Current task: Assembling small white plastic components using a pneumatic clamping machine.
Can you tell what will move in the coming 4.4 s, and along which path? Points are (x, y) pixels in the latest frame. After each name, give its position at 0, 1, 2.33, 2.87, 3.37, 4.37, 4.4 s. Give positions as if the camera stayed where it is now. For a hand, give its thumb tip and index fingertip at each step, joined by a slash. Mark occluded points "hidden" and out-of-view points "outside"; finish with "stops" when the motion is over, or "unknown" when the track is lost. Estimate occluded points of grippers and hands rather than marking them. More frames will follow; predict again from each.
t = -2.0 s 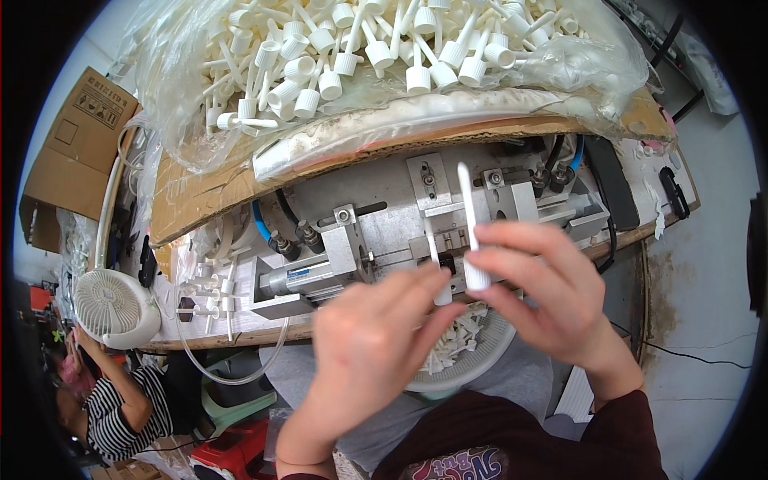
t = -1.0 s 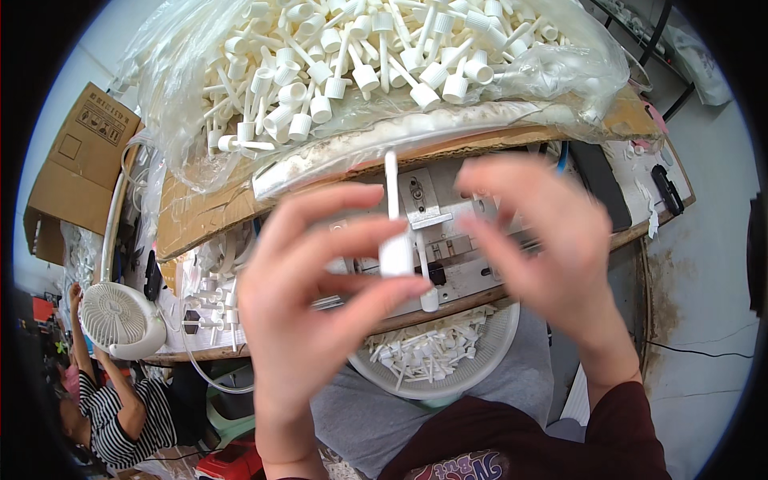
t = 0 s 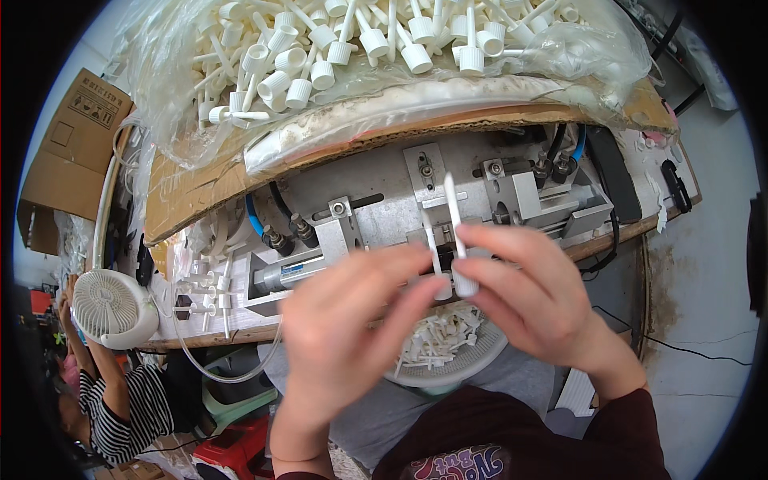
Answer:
white plastic cap with stem: (458, 240) (438, 276) hidden hidden hidden hidden hidden
white plastic cap with stem: (412, 50) (409, 78) (433, 298) hidden hidden hidden hidden
white plastic cap with stem: (470, 50) (470, 50) (471, 226) (429, 233) (438, 290) hidden hidden
white plastic cap with stem: hidden hidden hidden hidden (373, 58) (382, 158) (396, 170)
white plastic cap with stem: hidden hidden (478, 58) (478, 58) (478, 58) (542, 74) (550, 69)
left hand: (422, 284)/(419, 255) (430, 96)/(406, 70) (393, 174)/(385, 142) (370, 48)/(359, 26) (379, 65)/(372, 58) (361, 161)/(372, 125) (372, 189)/(386, 144)
right hand: (477, 293)/(468, 263) (487, 214)/(497, 182) (481, 262)/(475, 225) (457, 301)/(450, 285) (501, 101)/(502, 62) (533, 85)/(530, 76) (550, 75)/(540, 71)

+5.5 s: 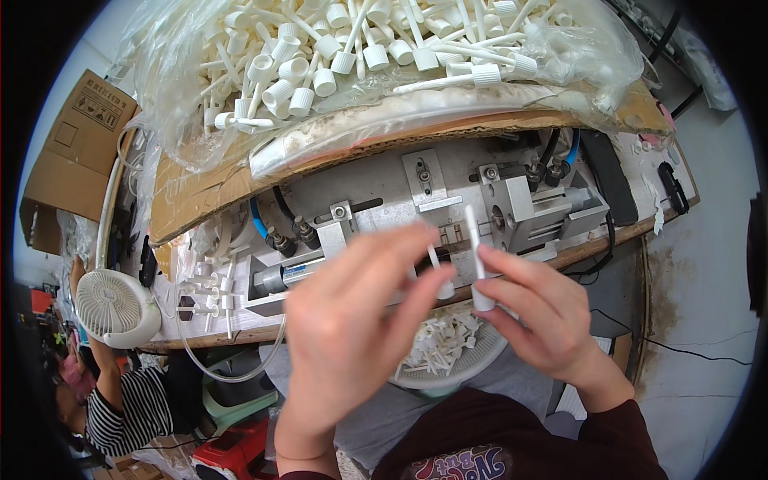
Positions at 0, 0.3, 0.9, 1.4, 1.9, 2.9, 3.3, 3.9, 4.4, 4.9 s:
white plastic cap with stem: (478, 264) (430, 253) hidden hidden hidden hidden hidden hidden hidden hidden
white plastic cap with stem: (422, 50) (422, 50) (448, 147) (425, 350) (424, 247) (440, 248) (428, 250) hidden hidden hidden
left hand: (432, 274)/(429, 243) (468, 107)/(438, 77) (479, 217)/(470, 170) (426, 386)/(433, 366) (432, 296)/(433, 273) (442, 291)/(444, 267) (436, 298)/(434, 276) (447, 369)/(443, 335) (450, 377)/(453, 356) (498, 360)/(516, 346)
right hand: (487, 307)/(489, 280) (459, 314)/(450, 293) (440, 294)/(442, 285) (440, 374)/(436, 354) (467, 387)/(464, 366) (488, 361)/(487, 338) (491, 363)/(495, 342) (476, 367)/(472, 356) (472, 369)/(464, 359) (565, 137)/(565, 108)

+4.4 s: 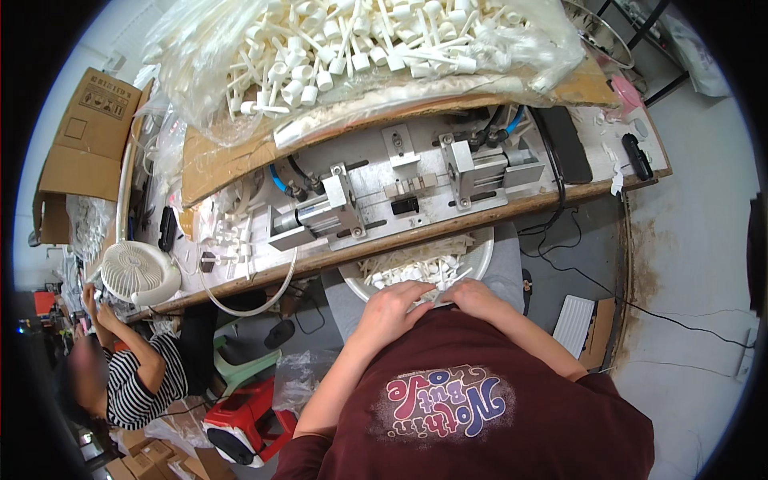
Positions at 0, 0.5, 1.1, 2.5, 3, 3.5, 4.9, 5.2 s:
white plastic cap with stem: hidden hidden (437, 102) (401, 192) hidden hidden hidden hidden
white plastic cap with stem: hidden hidden hidden (432, 123) (402, 196) (402, 186) hidden hidden
white plastic cap with stem: hidden hidden hidden (392, 62) (392, 62) (395, 64) (402, 188) hidden
white plastic cap with stem: hidden hidden hidden hidden hidden hidden (457, 45) (422, 183)
left hand: (429, 305)/(430, 288) (449, 266)/(459, 254) (424, 222)/(416, 193) (416, 234)/(412, 215) (385, 74)/(387, 60) (393, 78)/(388, 57) (414, 230)/(409, 211) (420, 223)/(406, 172)
right hand: (453, 310)/(446, 302) (491, 113)/(488, 94) (435, 119)/(431, 98) (438, 158)/(440, 133) (420, 243)/(411, 229) (425, 229)/(415, 218) (480, 41)/(474, 31) (433, 142)/(427, 136)

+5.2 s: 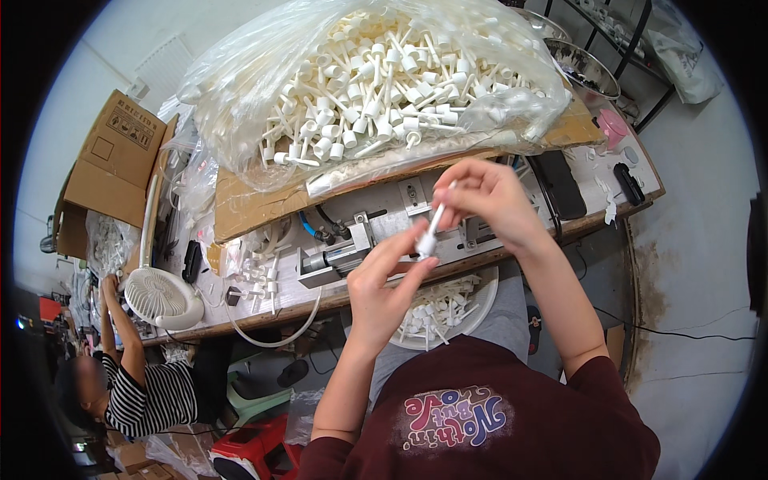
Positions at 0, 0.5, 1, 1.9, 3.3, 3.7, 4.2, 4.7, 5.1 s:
white plastic cap with stem: (433, 228) (417, 239) hidden hidden hidden hidden hidden hidden hidden
white plastic cap with stem: hidden (413, 134) (607, 179) hidden hidden hidden hidden hidden hidden
white plastic cap with stem: hidden hidden hidden hidden (415, 232) (420, 251) hidden hidden hidden
white plastic cap with stem: hidden hidden hidden hidden (462, 226) (427, 251) (416, 233) hidden hidden
white plastic cap with stem: hidden hidden hidden hidden (505, 243) (474, 257) (477, 248) (423, 245) (413, 233)
left hand: (432, 262)/(420, 219) (427, 276)/(425, 260) (432, 271)/(423, 251) (411, 146)/(384, 138) (428, 271)/(425, 253) (437, 281)/(432, 261) (428, 273)/(424, 254) (387, 132)/(387, 109) (406, 155)/(401, 136)
right hand: (442, 193)/(436, 189) (421, 148)/(419, 137) (617, 177)/(616, 178) (447, 127)/(438, 118) (464, 251)/(472, 230) (448, 274)/(447, 251) (466, 284)/(469, 246) (434, 278)/(432, 264) (426, 265)/(429, 264)

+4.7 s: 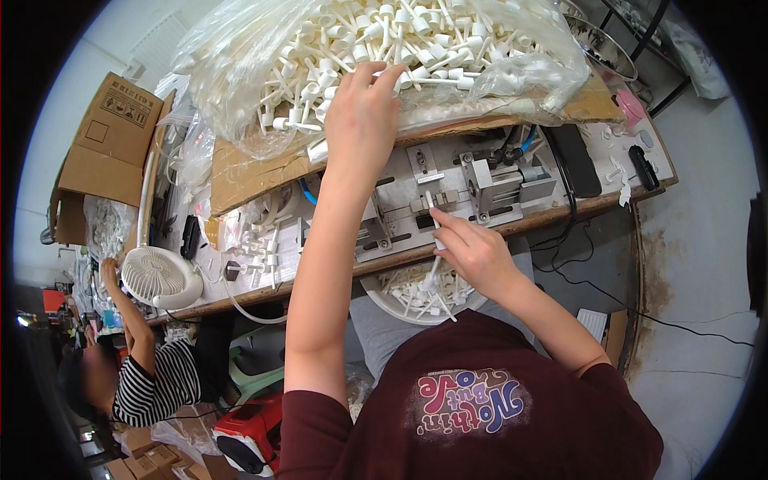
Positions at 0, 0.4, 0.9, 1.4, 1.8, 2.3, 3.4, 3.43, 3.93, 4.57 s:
white plastic cap with stem: (433, 216) (424, 203) hidden hidden hidden hidden hidden hidden hidden hidden
white plastic cap with stem: hidden (412, 108) (425, 204) (425, 205) (433, 227) hidden hidden hidden hidden hidden
white plastic cap with stem: (448, 82) (448, 82) (448, 80) (448, 102) (445, 207) (424, 200) hidden hidden hidden hidden
white plastic cap with stem: hidden hidden hidden hidden hidden hidden hidden hidden (447, 215) (425, 202)
white plastic cap with stem: hidden hidden hidden hidden hidden hidden hidden hidden (459, 156) (474, 187)
left hand: (398, 95)/(398, 71) (418, 119)/(413, 100) (430, 250)/(433, 228) (432, 246)/(434, 227) (378, 130)/(372, 104) (380, 85)/(380, 64) (432, 255)/(433, 237) (433, 253)/(434, 235) (451, 246)/(440, 208) (433, 245)/(433, 226)
right hand: (444, 252)/(443, 237) (436, 238)/(440, 236) (461, 79)/(461, 72) (448, 113)/(450, 97) (453, 244)/(450, 226) (440, 243)/(439, 236) (444, 82)/(439, 77) (448, 84)/(442, 78) (465, 198)/(447, 173) (467, 217)/(467, 179)

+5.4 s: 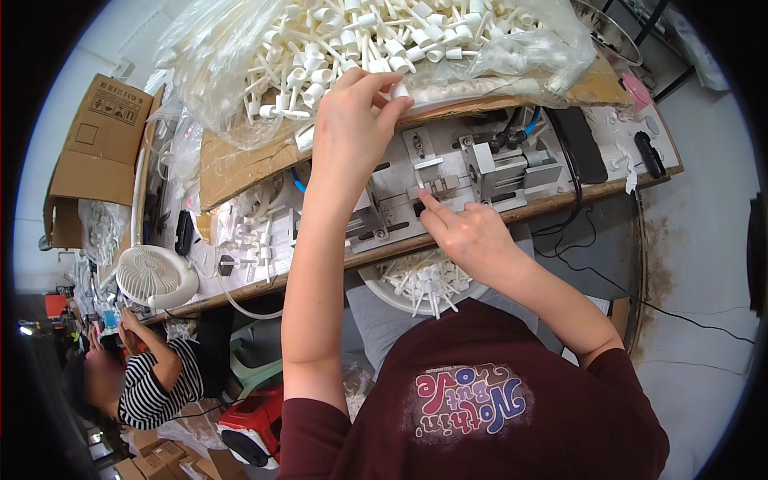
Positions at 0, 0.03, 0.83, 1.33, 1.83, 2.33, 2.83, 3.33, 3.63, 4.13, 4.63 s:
white plastic cap with stem: (397, 88) (399, 92) (422, 183) (426, 203) hidden hidden hidden hidden hidden hidden hidden
white plastic cap with stem: hidden hidden (375, 66) (447, 185) (420, 182) hidden hidden hidden hidden hidden hidden
white plastic cap with stem: hidden hidden hidden (385, 58) (395, 61) (427, 203) hidden hidden hidden (395, 266) (381, 232)
white plastic cap with stem: hidden hidden hidden hidden hidden (402, 59) (411, 98) (453, 214) (475, 223) (423, 185) (424, 192)
left hand: (402, 103)/(398, 81) (403, 106)/(398, 84) (430, 229)/(432, 209) (389, 126)/(381, 106) (399, 73)/(384, 60) (429, 231)/(429, 210) (427, 235)/(431, 224) (475, 258)/(476, 253) (471, 268)/(469, 261) (409, 287)/(410, 251) (392, 269)/(381, 233)
right hand: (445, 231)/(437, 219) (446, 232)/(438, 220) (372, 84)/(377, 68) (463, 222)/(458, 204) (445, 229)/(436, 217) (407, 57)/(395, 47) (416, 120)/(416, 100) (468, 247)/(466, 227) (482, 258)/(483, 239) (442, 236)/(438, 221) (439, 218)/(430, 203)

